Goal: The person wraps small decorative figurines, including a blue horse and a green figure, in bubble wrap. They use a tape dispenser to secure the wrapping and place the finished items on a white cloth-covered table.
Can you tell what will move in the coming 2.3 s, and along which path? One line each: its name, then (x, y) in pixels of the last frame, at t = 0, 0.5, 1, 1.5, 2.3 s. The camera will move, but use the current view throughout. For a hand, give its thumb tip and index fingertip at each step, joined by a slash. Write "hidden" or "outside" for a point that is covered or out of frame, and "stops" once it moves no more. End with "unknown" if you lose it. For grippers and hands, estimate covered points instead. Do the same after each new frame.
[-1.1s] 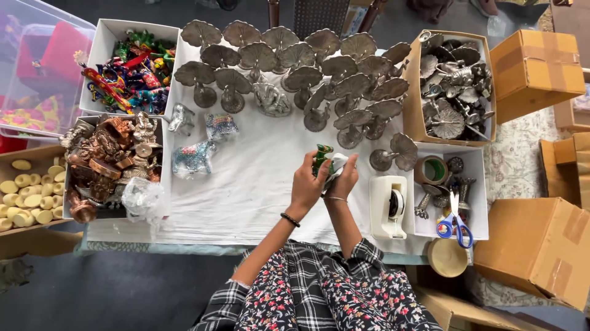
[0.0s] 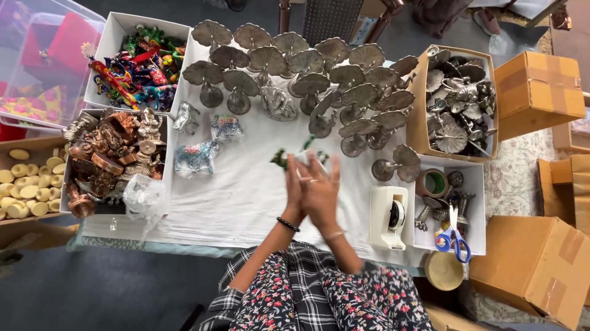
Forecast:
green animal figurine: (295, 160) (316, 184) (321, 197) (302, 194) (293, 184)
small white wiping cloth: (304, 158) (329, 176) (348, 189) (373, 199) (297, 195)
left hand: (287, 160)/(297, 154) (311, 173)/(316, 167) (310, 177)/(321, 182) (293, 176)/(308, 186) (280, 177)/(295, 182)
right hand: (311, 177)/(311, 159) (329, 159)/(327, 167) (354, 167)/(351, 182) (394, 190)/(379, 190) (307, 187)/(296, 175)

